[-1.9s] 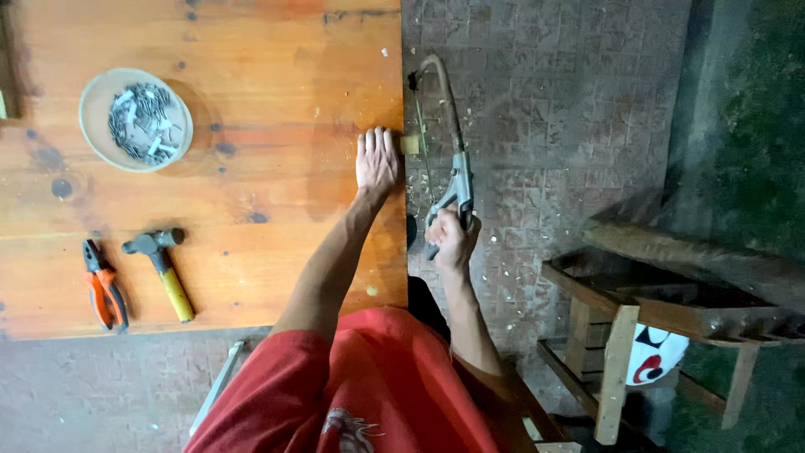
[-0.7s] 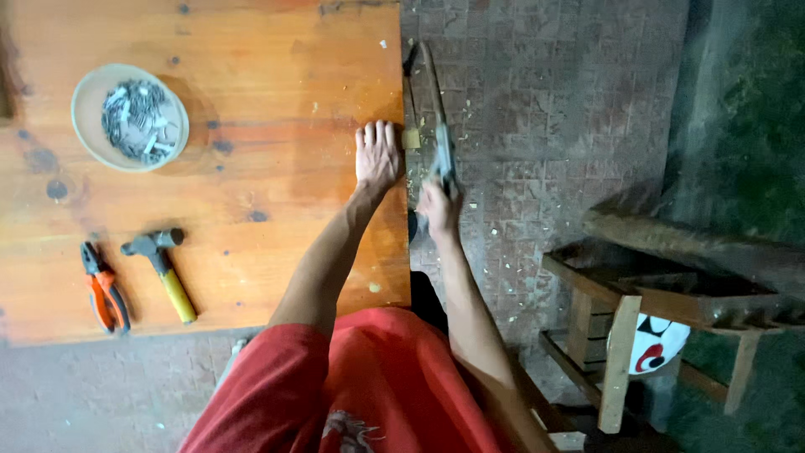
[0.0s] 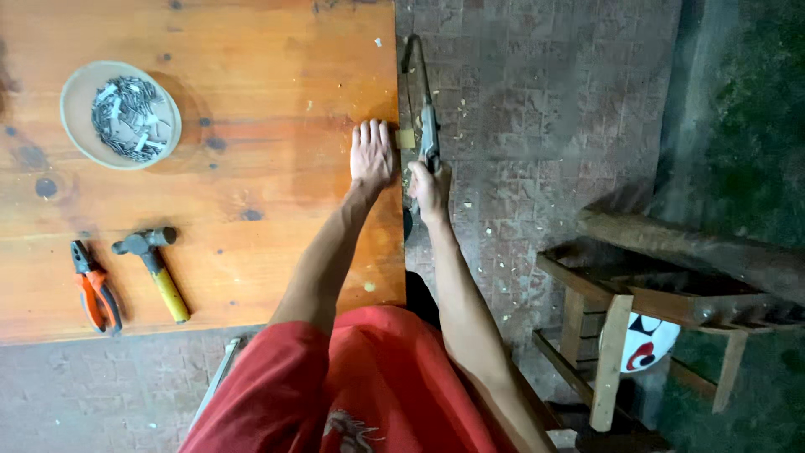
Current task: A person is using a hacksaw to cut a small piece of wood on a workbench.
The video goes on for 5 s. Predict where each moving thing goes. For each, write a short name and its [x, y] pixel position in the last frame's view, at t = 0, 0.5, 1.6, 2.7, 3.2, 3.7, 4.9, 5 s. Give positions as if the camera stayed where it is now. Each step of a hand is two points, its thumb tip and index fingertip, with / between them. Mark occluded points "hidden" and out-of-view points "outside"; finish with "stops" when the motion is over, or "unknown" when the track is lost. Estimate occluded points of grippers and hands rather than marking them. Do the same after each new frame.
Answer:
hacksaw with gray handle: [428, 113] [433, 128] [438, 143] [431, 119] [431, 118] [467, 124] [434, 127] [435, 122]
right hand: [412, 168]/[418, 185] [417, 180]/[421, 199] [421, 207]/[425, 226] [413, 153]/[423, 171] [410, 158]/[419, 175] [459, 146]/[466, 164] [414, 165]/[420, 185] [415, 167]/[421, 184]

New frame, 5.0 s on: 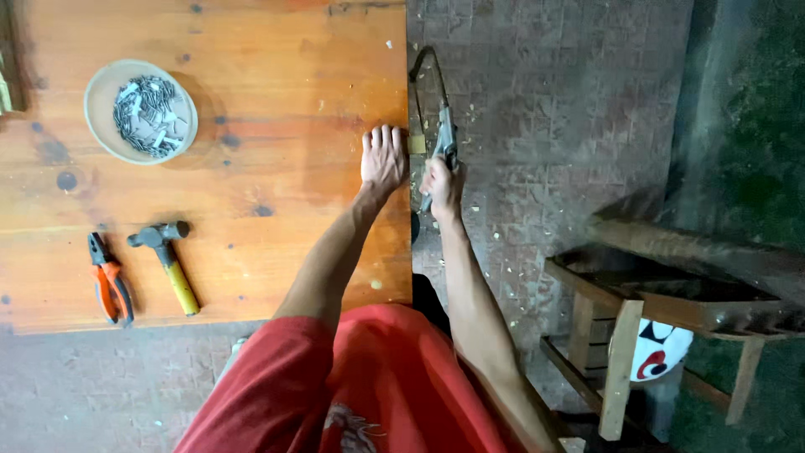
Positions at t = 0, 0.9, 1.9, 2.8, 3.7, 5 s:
hacksaw with gray handle: [445, 118] [452, 154] [452, 140] [446, 142] [455, 132] [462, 142]
right hand: [426, 163]/[431, 180] [434, 203]/[438, 221] [429, 192]/[435, 211] [434, 194]/[431, 215] [436, 177]/[445, 193] [445, 193]/[450, 213]

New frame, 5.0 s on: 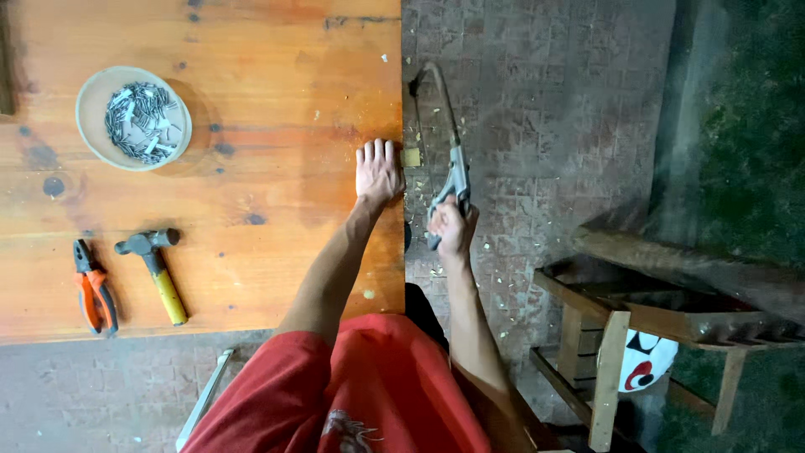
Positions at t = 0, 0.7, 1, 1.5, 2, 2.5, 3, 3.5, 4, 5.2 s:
hacksaw with gray handle: [457, 152] [440, 137] [447, 163] [443, 160] [447, 165] [444, 145] [440, 128] [470, 142] [461, 181] [440, 127]
right hand: [440, 202]/[445, 221] [423, 190]/[427, 208] [427, 214]/[430, 231] [423, 211]/[431, 227] [432, 215]/[434, 235] [425, 201]/[432, 216] [422, 165]/[428, 180] [452, 190]/[460, 206] [443, 239]/[456, 254] [420, 170]/[425, 185]

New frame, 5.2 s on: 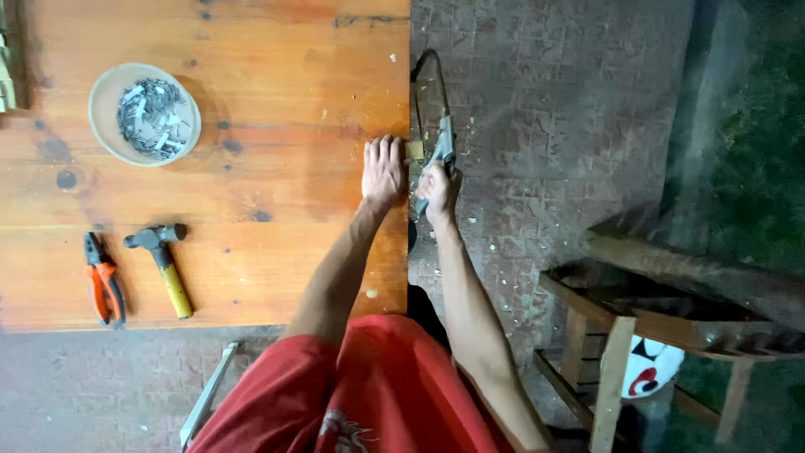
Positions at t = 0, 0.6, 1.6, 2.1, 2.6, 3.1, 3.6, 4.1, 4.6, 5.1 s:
hacksaw with gray handle: [445, 127] [447, 131] [440, 127] [446, 139] [458, 122] [461, 135] [451, 126] [439, 128] [449, 153] [446, 156]
right hand: [424, 170]/[429, 185] [428, 169]/[436, 187] [429, 169]/[437, 186] [430, 180]/[439, 197] [441, 146]/[453, 161] [468, 149]/[471, 165] [438, 171]/[447, 188] [428, 171]/[439, 186] [434, 204]/[443, 219] [429, 207]/[435, 225]

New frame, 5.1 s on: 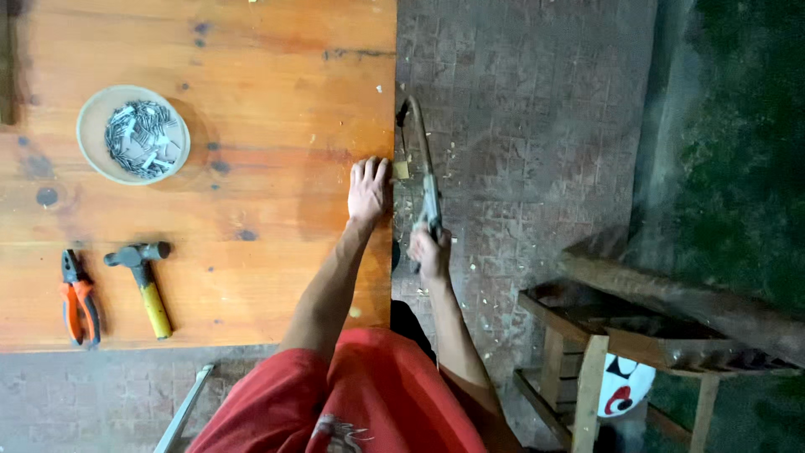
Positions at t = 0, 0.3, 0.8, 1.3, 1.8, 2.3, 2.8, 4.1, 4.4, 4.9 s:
hacksaw with gray handle: [429, 180] [421, 146] [433, 154] [439, 174] [423, 149] [447, 152] [427, 145] [430, 156] [425, 153] [427, 147]
left hand: [393, 185]/[387, 164] [395, 182]/[387, 161] [394, 183]/[389, 161] [394, 176]/[384, 157] [392, 176]/[384, 155] [402, 181]/[392, 159] [400, 179]/[392, 159] [387, 163]/[384, 157] stops
right hand: [413, 228]/[418, 245] [409, 184]/[414, 199] [414, 194]/[421, 209] [426, 228]/[438, 243] [408, 182]/[416, 196] [432, 182]/[440, 195] [418, 185]/[426, 193] [411, 208]/[417, 223] [405, 206]/[409, 219] [406, 193]/[410, 212]

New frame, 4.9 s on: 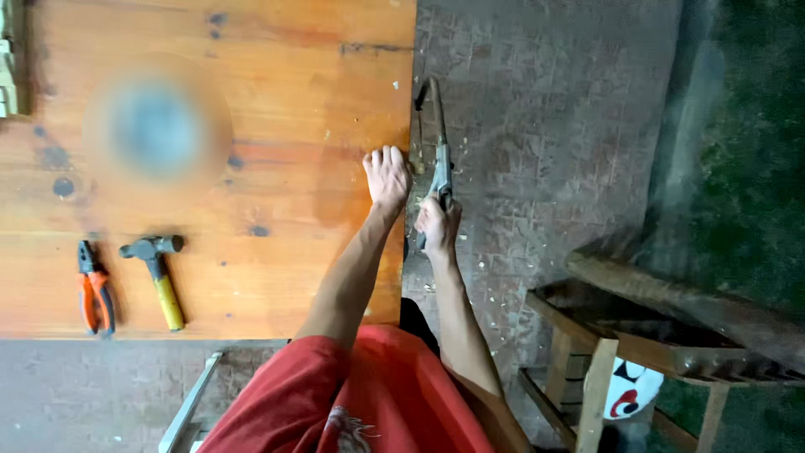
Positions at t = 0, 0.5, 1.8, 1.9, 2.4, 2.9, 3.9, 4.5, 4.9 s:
hacksaw with gray handle: [443, 154] [442, 140] [445, 171] [445, 161] [484, 156] [457, 196] [431, 230] [413, 237] [413, 233]
left hand: [405, 164]/[396, 159] [405, 173]/[397, 168] [405, 169]/[395, 165] [405, 173]/[395, 169] [408, 172]/[397, 169] [400, 156]/[390, 159] [394, 183]/[392, 165] stops
right hand: [420, 199]/[423, 218] [425, 174]/[430, 190] [424, 217]/[431, 235] [424, 205]/[423, 219] [469, 201]/[474, 217] [444, 240]/[452, 252] [418, 266]/[424, 283] [402, 262]/[408, 277] [400, 256]/[406, 274]

